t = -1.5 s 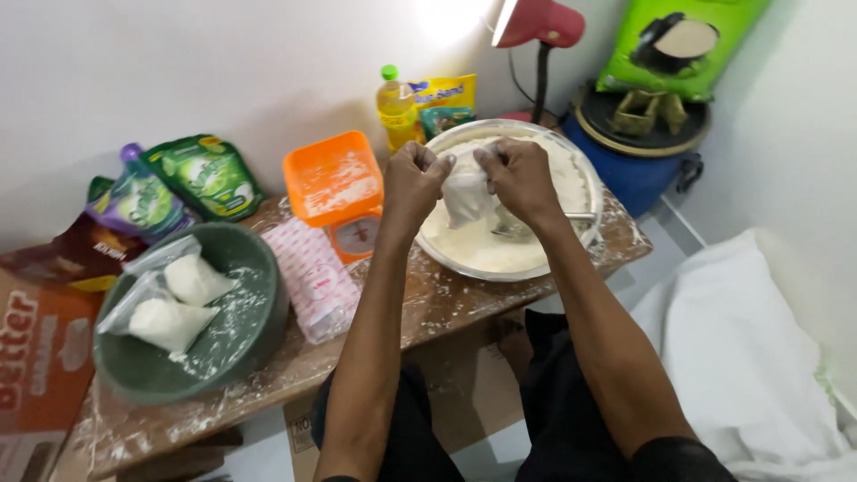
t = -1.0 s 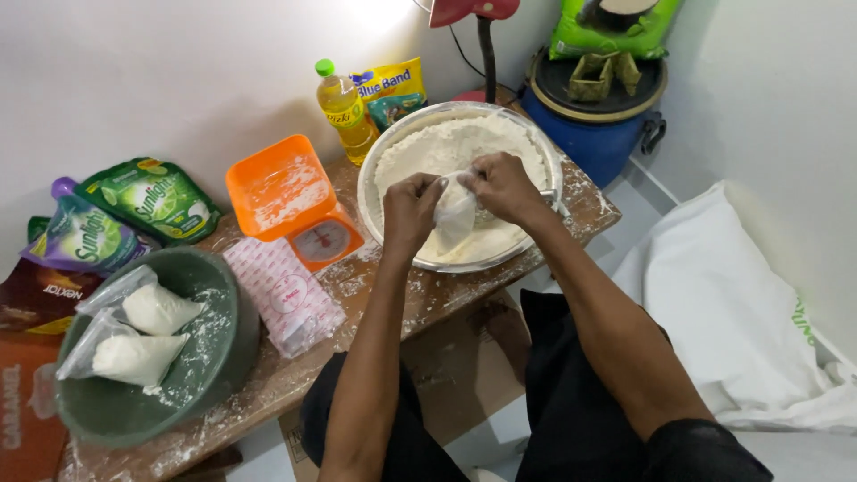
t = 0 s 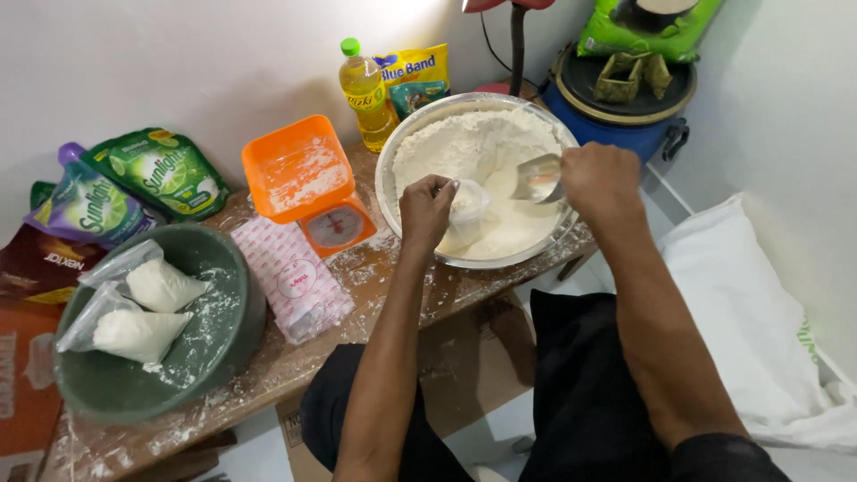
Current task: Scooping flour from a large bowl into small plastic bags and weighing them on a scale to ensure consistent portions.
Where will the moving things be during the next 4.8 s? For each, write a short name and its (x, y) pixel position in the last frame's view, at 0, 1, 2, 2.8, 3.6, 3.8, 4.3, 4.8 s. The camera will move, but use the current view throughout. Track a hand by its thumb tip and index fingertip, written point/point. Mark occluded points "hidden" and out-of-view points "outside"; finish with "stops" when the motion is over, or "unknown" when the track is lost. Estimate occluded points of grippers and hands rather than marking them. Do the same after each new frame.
metal flour scoop: (548, 179) (528, 180) (486, 196) (471, 184) (515, 187) (517, 194) (505, 201) (505, 201)
left hand: (456, 185)/(456, 187) (456, 186)/(456, 187) (457, 187)/(458, 188) (448, 185)/(451, 185) (445, 185)/(446, 184) (445, 184)/(445, 184) (450, 194)/(447, 182) (436, 198)/(441, 179)
right hand: (575, 166)/(577, 181) (551, 190)/(557, 190) (505, 180)/(516, 189) (505, 157)/(512, 182) (542, 180)/(542, 184) (547, 179)/(544, 188) (480, 180)/(484, 202) (478, 183)/(483, 180)

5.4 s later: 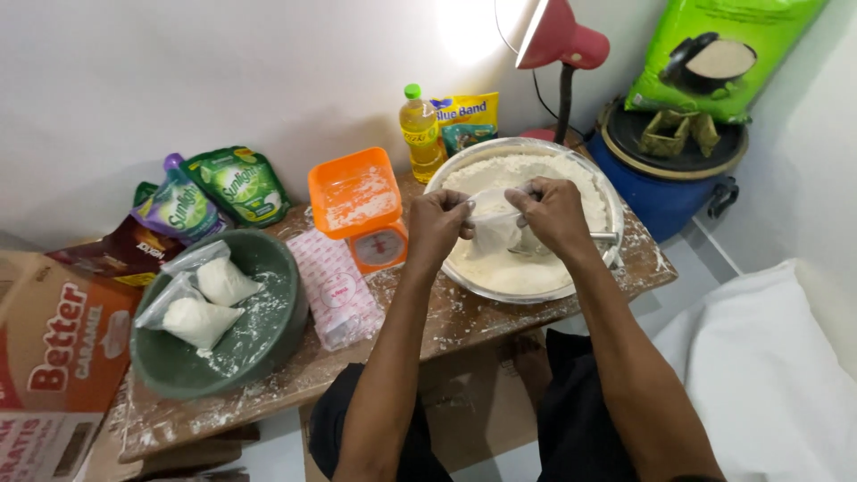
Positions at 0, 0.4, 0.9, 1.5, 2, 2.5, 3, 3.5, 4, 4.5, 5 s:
small clear plastic bag of flour: (494, 225) (465, 213) (391, 182) (343, 181) (348, 180) stops
left hand: (470, 204)/(470, 201) (439, 185)/(440, 185) (354, 153)/(360, 153) (310, 161)/(317, 163) (282, 178)/(293, 193) (293, 266)/(306, 270) (301, 290)/(313, 291) (306, 289)/(317, 288) (315, 253)/(322, 251) (305, 171)/(302, 174) (316, 163)/(326, 164)
right hand: (509, 193)/(512, 202) (483, 177)/(487, 189) (403, 136)/(411, 146) (348, 145)/(355, 153) (379, 135)/(389, 162) (432, 208)/(432, 221) (451, 225)/(449, 236) (449, 226)/(445, 236) (422, 222)/(424, 239) (378, 154)/(391, 168) (363, 153)/(377, 174)

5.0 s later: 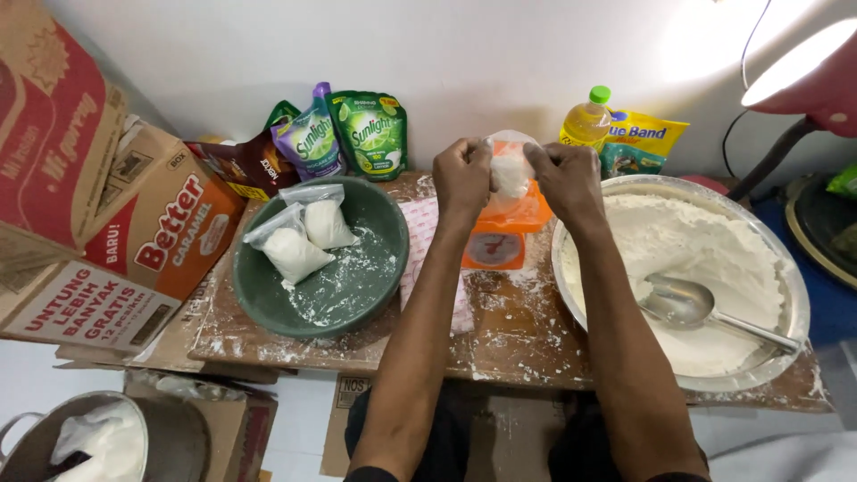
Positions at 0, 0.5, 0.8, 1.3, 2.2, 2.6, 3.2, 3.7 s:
small clear plastic bag of flour: (509, 167) (523, 157) (568, 167) (658, 257) (645, 313) (653, 310) stops
metal flour scoop: (696, 308) (696, 308) (696, 308) (696, 308) (696, 308) (694, 308) (723, 320) (712, 304)
left hand: (488, 145)/(494, 149) (496, 129)/(504, 134) (543, 129)/(551, 134) (643, 197)/(644, 208) (642, 293)/(646, 278) (652, 279)/(642, 278) (648, 276)/(636, 279) (646, 274)/(634, 284)
right hand: (530, 147)/(534, 174) (553, 134)/(551, 166) (609, 137)/(602, 178) (717, 215)/(704, 254) (674, 292)/(669, 305) (728, 306)/(737, 309) (768, 332)/(757, 354) (752, 330)/(730, 334)

